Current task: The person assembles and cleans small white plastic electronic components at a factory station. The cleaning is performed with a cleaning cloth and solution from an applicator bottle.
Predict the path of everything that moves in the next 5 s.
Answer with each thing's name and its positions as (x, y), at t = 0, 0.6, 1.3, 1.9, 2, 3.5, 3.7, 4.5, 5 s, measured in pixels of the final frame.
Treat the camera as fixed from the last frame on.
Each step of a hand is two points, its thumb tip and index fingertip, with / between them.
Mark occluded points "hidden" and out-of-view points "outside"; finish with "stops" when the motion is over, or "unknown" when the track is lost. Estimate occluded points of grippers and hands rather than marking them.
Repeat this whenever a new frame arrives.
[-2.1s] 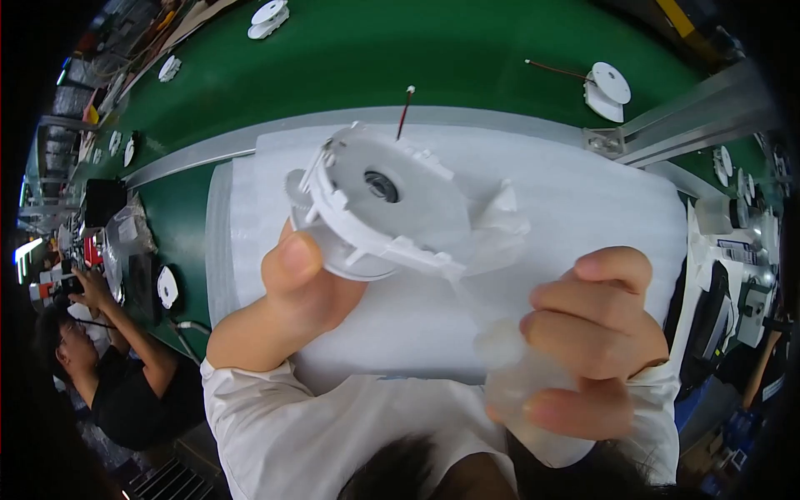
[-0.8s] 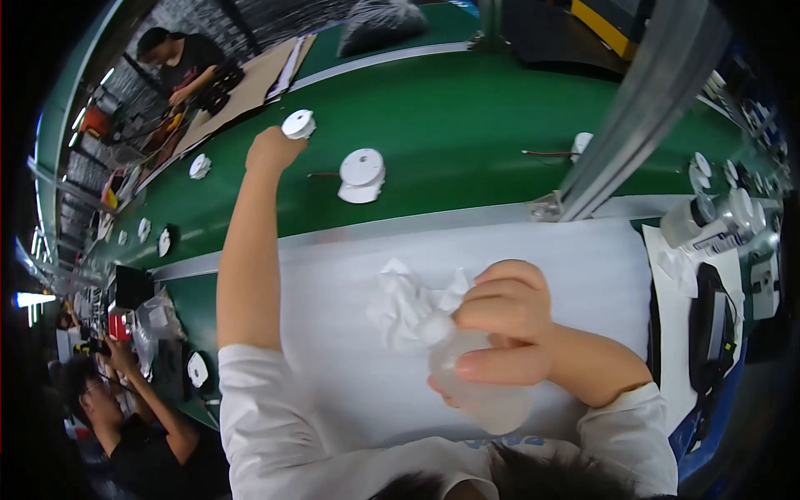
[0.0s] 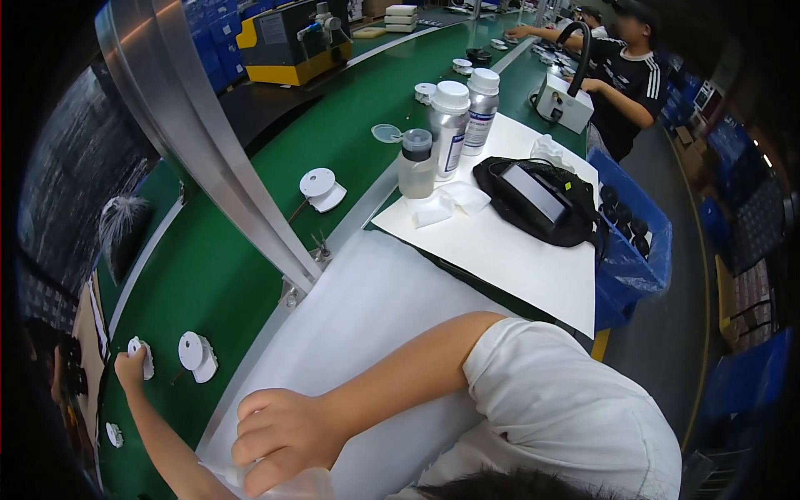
translucent applicator bottle: (290, 484) outside (311, 474) (273, 407) (278, 412) (277, 419) (273, 413) (274, 430) (276, 425)
white plastic wired component: (140, 357) (169, 456) (167, 493) outside stops
white plastic wired component: (114, 434) (114, 434) (114, 434) (114, 434) (114, 434) (131, 431) outside outside outside
left hand: (141, 348)/(129, 358) (189, 466)/(160, 461) (208, 458)/(166, 462) outside (151, 477)/(133, 488) (143, 425)/(122, 433) (191, 499)/outside outside (158, 490)/(145, 490)
right hand: (281, 497)/(260, 489) (283, 497)/outside (316, 479)/(287, 479) (282, 437)/(246, 405) (289, 442)/(251, 414) (287, 443)/(251, 407) (281, 436)/(247, 398) (288, 454)/(249, 418) (287, 443)/(250, 409)

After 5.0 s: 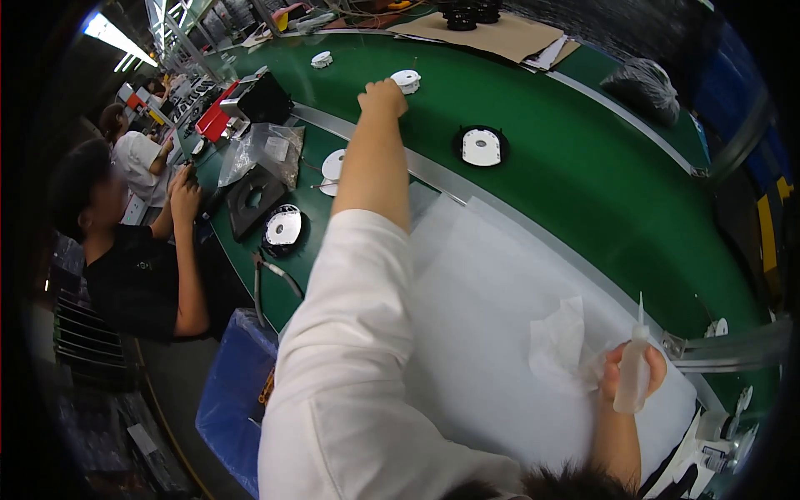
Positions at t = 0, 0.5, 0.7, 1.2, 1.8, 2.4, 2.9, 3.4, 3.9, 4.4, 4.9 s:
translucent applicator bottle: (632, 372) (629, 368) (629, 371) (622, 369) (617, 373) (614, 375) (617, 374) (615, 373) (618, 372) (550, 340) (511, 261)
white cleaning cloth: (562, 346) (562, 346) (562, 346) (562, 346) (562, 346) (562, 346) (562, 346) (562, 346) (562, 346) (562, 346) (541, 312)
white plastic wired component: (405, 81) (411, 88) (432, 129) (455, 163) (469, 153) (396, 211) (388, 210) (388, 199) stops
left hand: (402, 108)/(392, 88) (437, 108)/(421, 87) (467, 165)/(451, 136) (453, 153)/(431, 136) (462, 159)/(444, 123) (412, 212)/(373, 212) (405, 193)/(367, 183) (406, 213)/(369, 190) (481, 273)/(454, 238) (549, 370)/(552, 346) (523, 282)/(512, 254)
right hand: (602, 371)/(649, 349) (600, 371)/(648, 342) (599, 369)/(647, 346) (587, 366)/(632, 343) (583, 368)/(625, 349) (580, 367)/(623, 348) (582, 368)/(626, 347) (581, 367)/(624, 346) (584, 364)/(629, 349) (542, 350)/(553, 309) (539, 337)/(545, 316)

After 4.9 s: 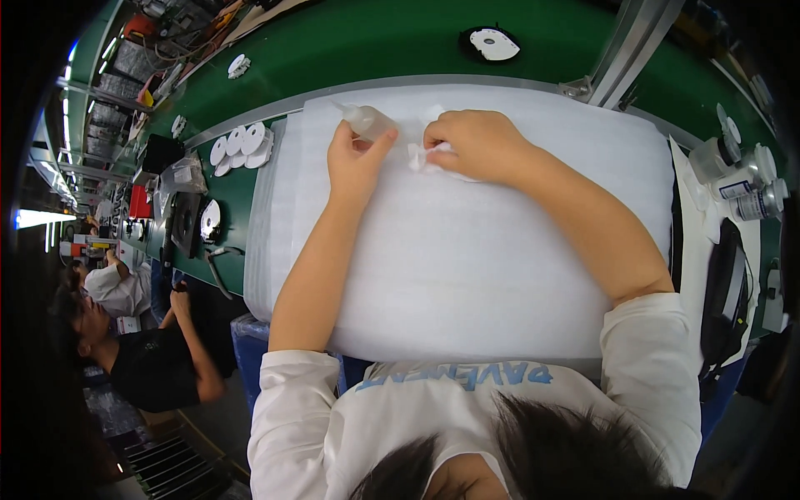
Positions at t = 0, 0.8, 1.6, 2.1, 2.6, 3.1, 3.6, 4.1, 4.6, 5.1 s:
translucent applicator bottle: (369, 124) (418, 205) (432, 204) (390, 164) (377, 170) (336, 181) (347, 186) stops
white cleaning cloth: (431, 147) (458, 154) (514, 141) (493, 147) stops
left hand: (388, 132)/(370, 119) (430, 228)/(424, 173) (438, 230)/(432, 189) (413, 175)/(402, 149) (403, 182)/(388, 153) (370, 194)/(351, 157) (381, 202)/(363, 161) (379, 201)/(363, 157) (380, 202)/(364, 159) (387, 205)/(368, 160)
right hand: (437, 165)/(433, 146) (450, 143)/(439, 125) (490, 121)/(478, 109) (572, 317)/(526, 346) (489, 304)/(450, 322) (438, 220)/(413, 224) (444, 217)/(418, 221) stops

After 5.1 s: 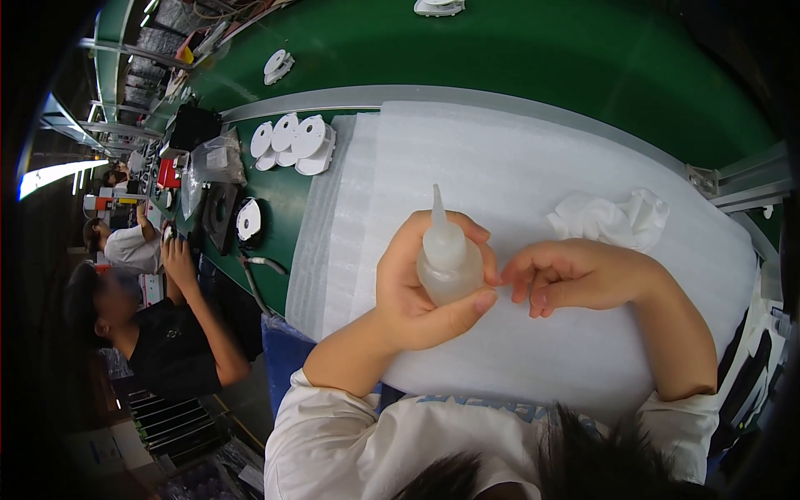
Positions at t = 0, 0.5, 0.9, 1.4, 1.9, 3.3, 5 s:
translucent applicator bottle: (449, 262) (458, 230) (473, 239) (481, 242) stops
white plastic wired component: (439, 6) (439, 6) (439, 6) (439, 6) (439, 6) (418, 150) (348, 140)
left hand: (491, 298)/(481, 236) (495, 247)/(475, 198) (495, 263)/(480, 200) (360, 88)/(363, 71) (455, 19)/(458, 14) (390, 204)/(408, 180) (367, 180)/(363, 171)
right hand: (538, 296)/(507, 288) (529, 298)/(502, 285) (518, 297)/(490, 284) (502, 292)/(475, 282) (481, 280)/(453, 268) (497, 285)/(467, 267) (547, 289)/(516, 273)

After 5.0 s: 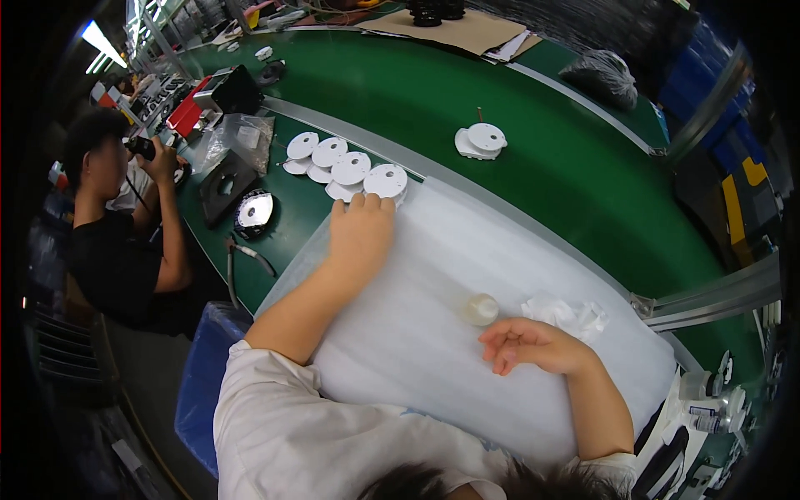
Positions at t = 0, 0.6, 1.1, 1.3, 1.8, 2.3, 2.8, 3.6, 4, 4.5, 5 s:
white plastic wired component: (481, 141) (481, 141) (516, 173) (462, 194) (446, 214) (411, 210) (415, 202) stops
left hand: (379, 225)/(380, 215) (459, 154)/(471, 149) (485, 192)/(493, 183) (433, 240)/(439, 235) (422, 264)/(426, 263) (401, 253)/(409, 252) (416, 260)/(407, 243) (418, 260)/(405, 236) stops

